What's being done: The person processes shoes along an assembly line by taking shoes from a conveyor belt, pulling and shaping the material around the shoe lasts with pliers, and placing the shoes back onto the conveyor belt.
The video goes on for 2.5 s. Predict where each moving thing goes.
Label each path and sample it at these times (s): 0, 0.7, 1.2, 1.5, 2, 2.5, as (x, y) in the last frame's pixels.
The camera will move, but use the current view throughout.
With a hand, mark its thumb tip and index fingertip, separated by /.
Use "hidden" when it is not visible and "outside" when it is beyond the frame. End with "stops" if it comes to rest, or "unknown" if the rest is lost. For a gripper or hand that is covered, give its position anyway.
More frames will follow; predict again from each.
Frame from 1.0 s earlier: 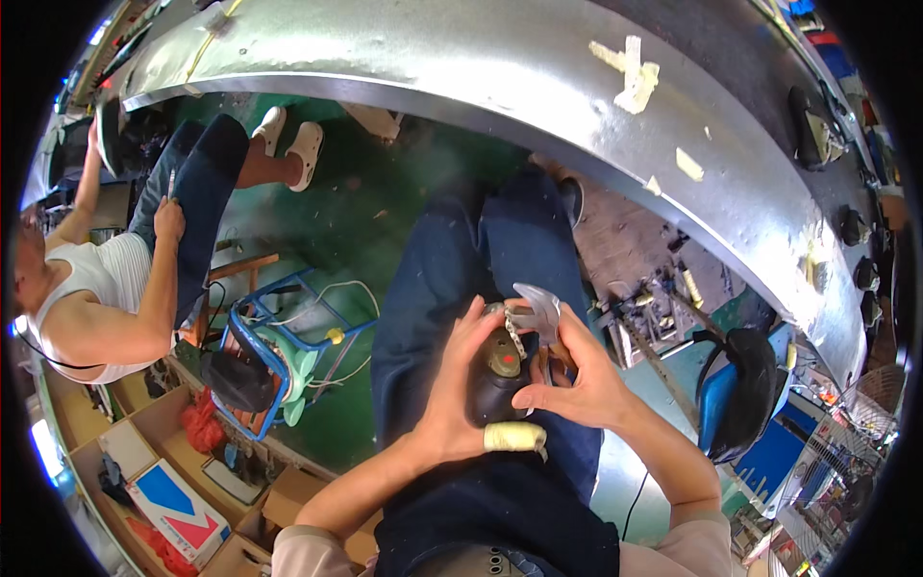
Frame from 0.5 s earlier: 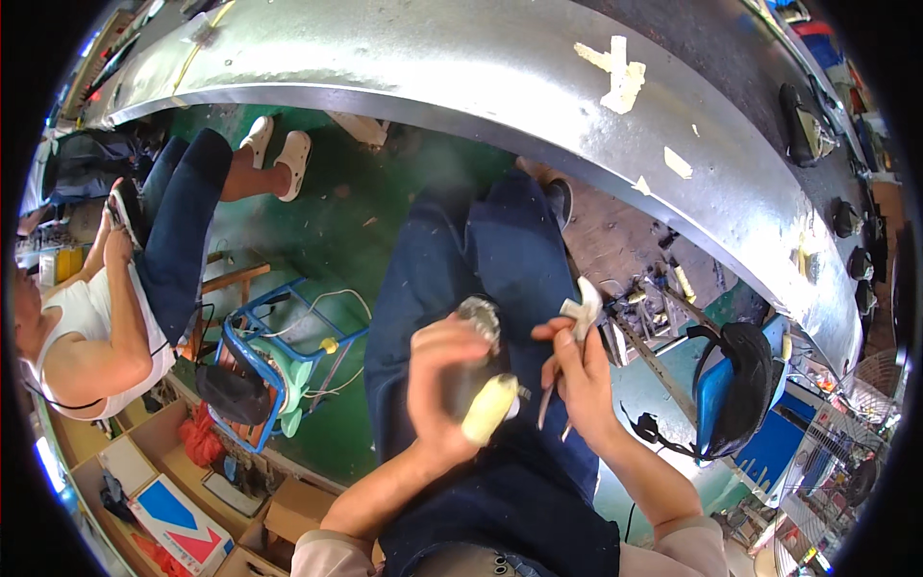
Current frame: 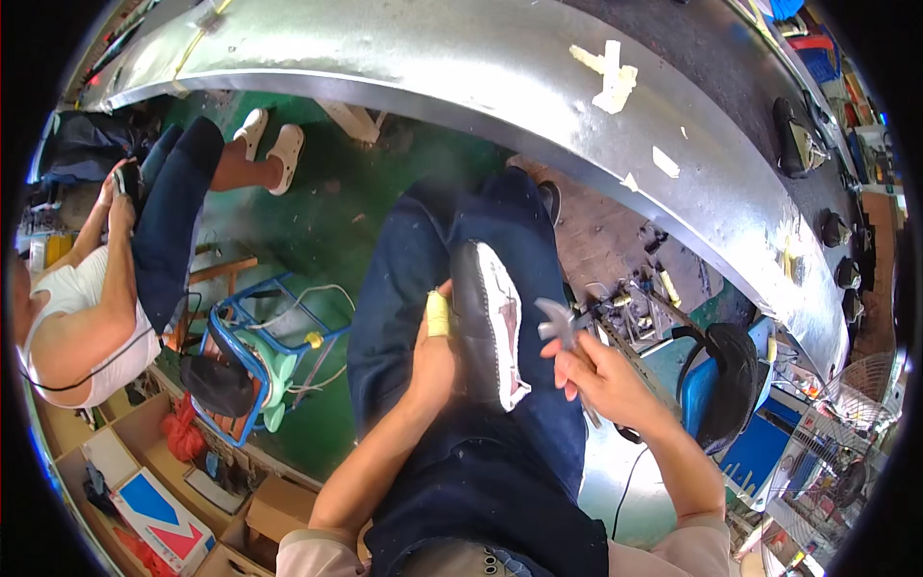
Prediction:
metal lasting pliers: (565, 343) (504, 331) (493, 355) (510, 346) (511, 331) (517, 349)
left hand: (452, 305)/(459, 284) (455, 318)/(459, 283) (472, 335)/(447, 285) (488, 337)/(438, 271) (491, 325)/(449, 278) (517, 368)/(452, 277)
right hand: (557, 361)/(550, 354) (515, 356)/(531, 349) (497, 370)/(517, 360) (517, 366)/(539, 353) (514, 347)/(537, 341) (521, 363)/(533, 344)

